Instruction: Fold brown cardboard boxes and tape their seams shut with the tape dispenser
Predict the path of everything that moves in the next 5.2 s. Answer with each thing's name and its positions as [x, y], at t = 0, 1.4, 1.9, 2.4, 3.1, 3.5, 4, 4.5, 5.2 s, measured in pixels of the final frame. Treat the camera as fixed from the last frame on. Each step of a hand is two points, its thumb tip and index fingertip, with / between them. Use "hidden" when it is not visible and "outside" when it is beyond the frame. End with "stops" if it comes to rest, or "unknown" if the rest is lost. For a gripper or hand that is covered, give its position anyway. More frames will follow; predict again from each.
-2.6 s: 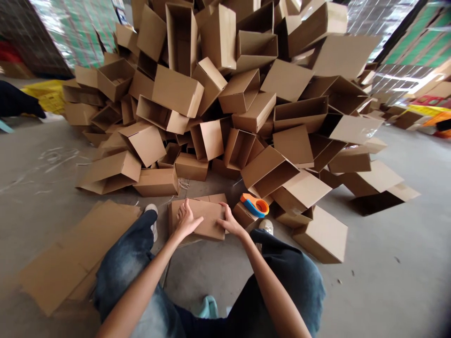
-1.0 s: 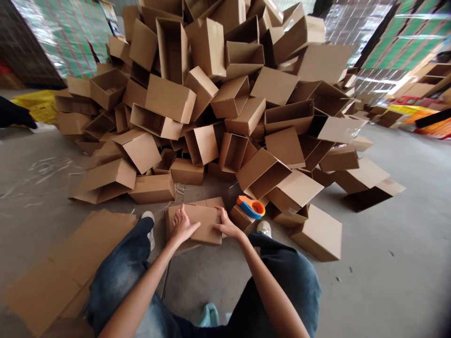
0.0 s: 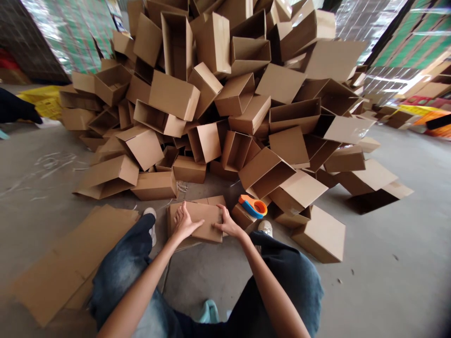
small brown cardboard box: [199, 222] [198, 222] [199, 230] stops
left hand: [201, 220]/[185, 202] [201, 221]/[182, 202] [201, 233]/[187, 207] [202, 223]/[188, 208] [202, 221]/[188, 207] [202, 222]/[188, 209] [199, 225]/[187, 210] [195, 228]/[188, 210] [203, 232]/[186, 204]
right hand: [214, 226]/[216, 206] [211, 225]/[216, 207] [210, 240]/[212, 214] [210, 235]/[214, 212] [210, 229]/[213, 210] [211, 227]/[213, 211] [208, 228]/[212, 214] [215, 231]/[213, 211] [216, 229]/[214, 208]

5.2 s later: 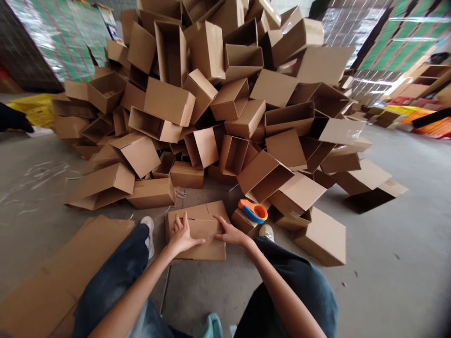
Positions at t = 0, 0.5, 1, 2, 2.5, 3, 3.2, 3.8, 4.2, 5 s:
left hand: [203, 241]/[184, 213] [205, 239]/[186, 213] [204, 240]/[186, 213] [204, 242]/[187, 213] [201, 241]/[188, 214] [199, 241]/[188, 214] [199, 242]/[188, 215] [202, 242]/[187, 217] [211, 236]/[204, 220] [209, 236]/[202, 224]

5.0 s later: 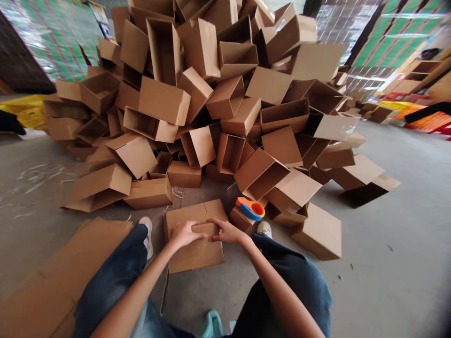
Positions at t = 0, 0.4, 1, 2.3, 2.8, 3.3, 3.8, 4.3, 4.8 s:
left hand: [207, 235]/[200, 223] [202, 232]/[195, 218] [198, 235]/[195, 220] [190, 240]/[196, 221] [186, 242]/[196, 220] [194, 241]/[196, 220] [187, 243]/[196, 220] [193, 250]/[198, 219] [190, 243]/[197, 219]
right hand: [211, 241]/[207, 220] [208, 230]/[214, 225] [210, 232]/[213, 232] stops

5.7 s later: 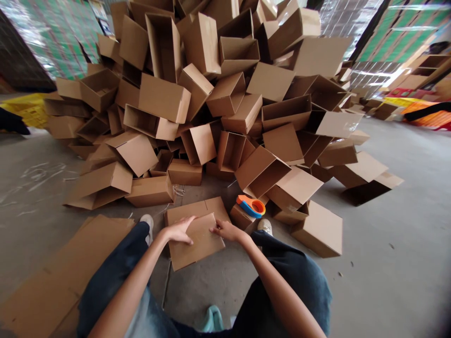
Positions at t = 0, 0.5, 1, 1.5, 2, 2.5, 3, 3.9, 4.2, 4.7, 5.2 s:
left hand: [192, 244]/[198, 217] [199, 240]/[197, 216] [196, 238]/[198, 216] [195, 238]/[198, 217] [194, 242]/[200, 220] [194, 242]/[201, 220] [197, 241]/[201, 220] [197, 244]/[201, 221] [204, 244]/[200, 219] stops
right hand: [211, 230]/[213, 229] [211, 229]/[213, 228] [211, 230]/[213, 228] [217, 239]/[210, 230] [219, 244]/[215, 238] [219, 246]/[211, 230] [217, 248]/[213, 216] [218, 248]/[211, 221] [216, 249]/[213, 225] [209, 244]/[215, 227] [212, 244]/[216, 229]

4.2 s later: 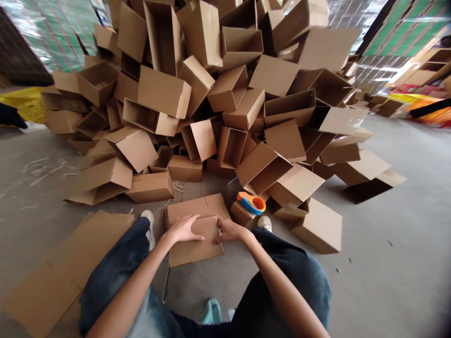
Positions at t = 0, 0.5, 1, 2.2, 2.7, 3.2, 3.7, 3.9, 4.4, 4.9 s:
right hand: [216, 245]/[213, 221] [209, 240]/[215, 223] [212, 240]/[216, 225] [210, 239]/[215, 223] stops

